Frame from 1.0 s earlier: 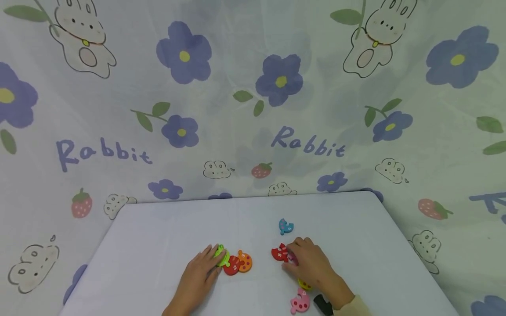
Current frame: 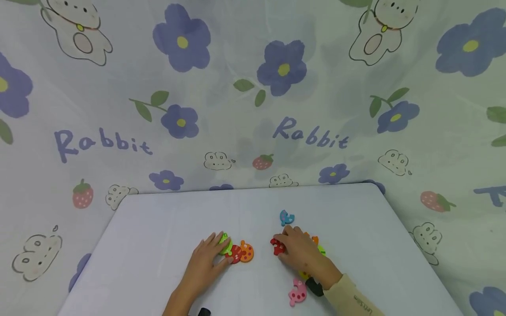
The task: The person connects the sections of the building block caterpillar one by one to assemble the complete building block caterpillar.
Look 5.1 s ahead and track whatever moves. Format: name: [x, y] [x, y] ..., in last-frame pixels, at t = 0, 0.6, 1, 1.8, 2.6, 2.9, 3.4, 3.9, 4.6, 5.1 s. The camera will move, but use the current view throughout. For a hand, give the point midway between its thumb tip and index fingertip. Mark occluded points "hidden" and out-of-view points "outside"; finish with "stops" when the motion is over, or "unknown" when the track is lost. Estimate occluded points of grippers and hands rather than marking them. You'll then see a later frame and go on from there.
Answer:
pink spotted caterpillar segment: [299, 253] [299, 253] [299, 253] [299, 253] [299, 253] [299, 253] [299, 253] [296, 251] [264, 246] [252, 253]
right hand: [272, 251] [270, 252] [282, 244] [315, 243] [313, 255] [308, 258] [297, 257] [291, 256] [256, 251] [244, 258]

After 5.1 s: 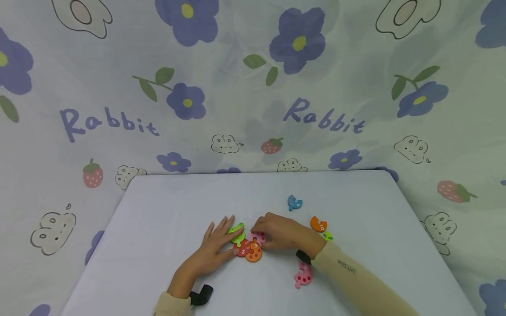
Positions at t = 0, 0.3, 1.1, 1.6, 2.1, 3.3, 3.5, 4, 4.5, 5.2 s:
green striped caterpillar segment: [328, 237] [328, 237] [328, 237] [328, 237] [328, 237] [328, 237] [326, 241] [318, 236] [313, 236] [313, 235]
right hand: [251, 243] [251, 245] [273, 233] [282, 233] [288, 230] [325, 236] [322, 242] [317, 239] [310, 235] [307, 238]

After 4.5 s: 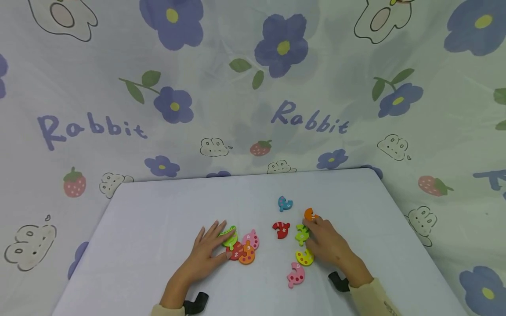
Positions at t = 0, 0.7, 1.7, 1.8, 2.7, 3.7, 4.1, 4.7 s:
green striped caterpillar segment: [303, 234] [303, 233] [258, 226] stops
right hand: [301, 234] [298, 237] [253, 229] [251, 231] [251, 235] [288, 234] [288, 255] [289, 277]

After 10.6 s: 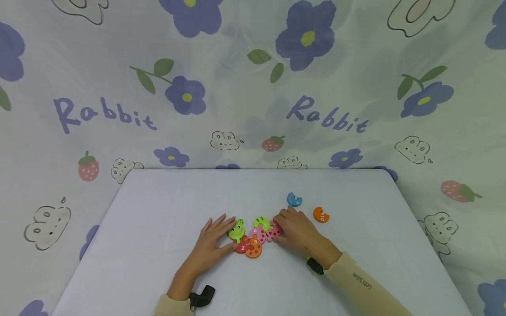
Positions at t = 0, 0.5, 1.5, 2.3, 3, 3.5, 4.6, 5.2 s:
right hand: [270, 234] [268, 236] [270, 230] [269, 232] [298, 219] [319, 227] [322, 229] [318, 226]

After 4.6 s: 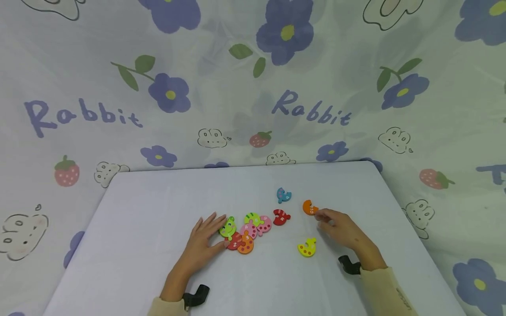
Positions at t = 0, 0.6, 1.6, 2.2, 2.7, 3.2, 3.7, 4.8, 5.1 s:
yellow spotted caterpillar segment: [307, 248] [307, 248] [307, 248] [305, 246] [283, 240] [271, 237] [268, 238] [259, 235] [259, 237]
right hand: [313, 222] [309, 220] [303, 220] [301, 250] [277, 247] [265, 243] [261, 245] [254, 242] [253, 244]

